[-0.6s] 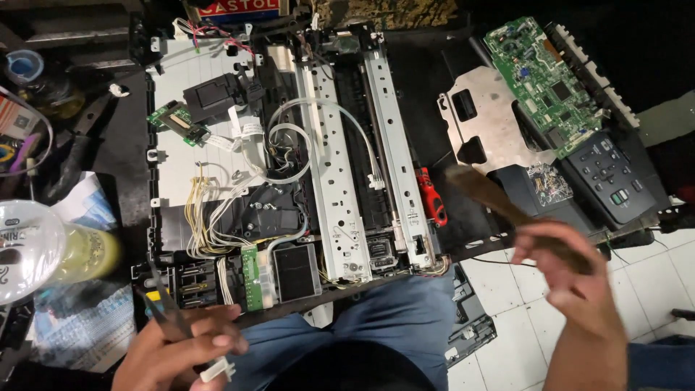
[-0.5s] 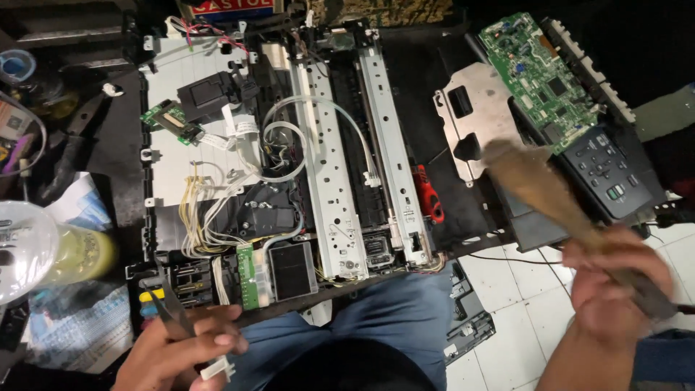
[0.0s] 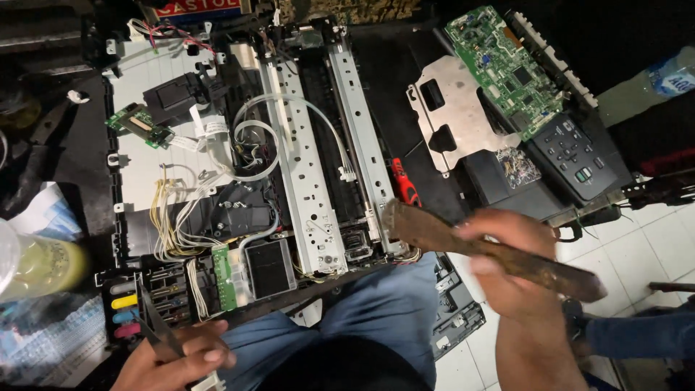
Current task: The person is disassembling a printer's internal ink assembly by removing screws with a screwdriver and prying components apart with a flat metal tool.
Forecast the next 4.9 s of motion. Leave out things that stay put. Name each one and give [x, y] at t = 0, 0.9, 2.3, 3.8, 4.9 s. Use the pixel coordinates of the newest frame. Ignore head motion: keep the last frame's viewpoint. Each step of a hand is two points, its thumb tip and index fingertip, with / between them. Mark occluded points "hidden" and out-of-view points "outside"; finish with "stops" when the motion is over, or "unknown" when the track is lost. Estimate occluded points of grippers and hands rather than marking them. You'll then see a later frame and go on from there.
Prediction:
wooden-handled flat brush: [494, 252] [489, 244] [521, 259] [497, 234] [469, 269]
metal tweezers: [157, 329] [197, 338] [220, 342] [231, 343] [227, 340]
small white plastic part: [210, 383] hidden hidden hidden [276, 386]
left hand: [219, 347]/[228, 361] [248, 371]/[247, 369] [259, 370]/[238, 355] [268, 374]/[217, 376] [265, 371]/[249, 376]
right hand: [460, 253]/[457, 237] [435, 222]/[427, 231] [447, 222]/[433, 231] [436, 210]/[426, 227] [421, 233]/[417, 251]

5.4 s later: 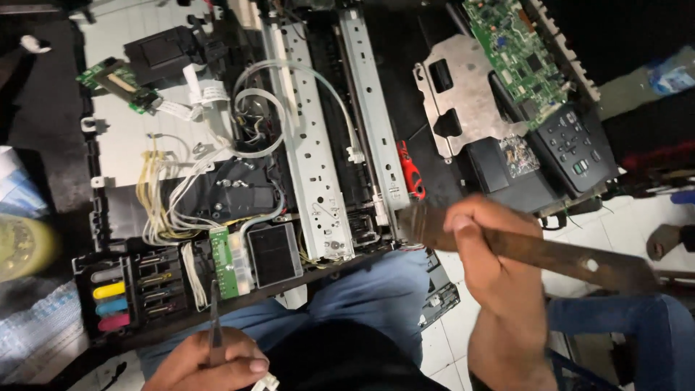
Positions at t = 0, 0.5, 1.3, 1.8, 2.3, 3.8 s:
wooden-handled flat brush: [523, 250] [528, 279] [541, 271] [526, 223] [515, 227] [576, 225]
metal tweezers: [215, 328] [225, 331] [227, 339] [228, 345] [231, 342] [235, 328]
small white plastic part: [266, 383] [275, 386] outside outside outside hidden
left hand: [264, 387]/[264, 375] [252, 377]/[259, 367] outside/[285, 369] [278, 388]/[286, 370] outside/[284, 365] [253, 328]/[220, 344]
right hand: [463, 221]/[449, 237] [464, 230]/[450, 239] [480, 223]/[463, 225] [466, 200]/[448, 210] [460, 199]/[444, 212] [532, 188]/[511, 188]

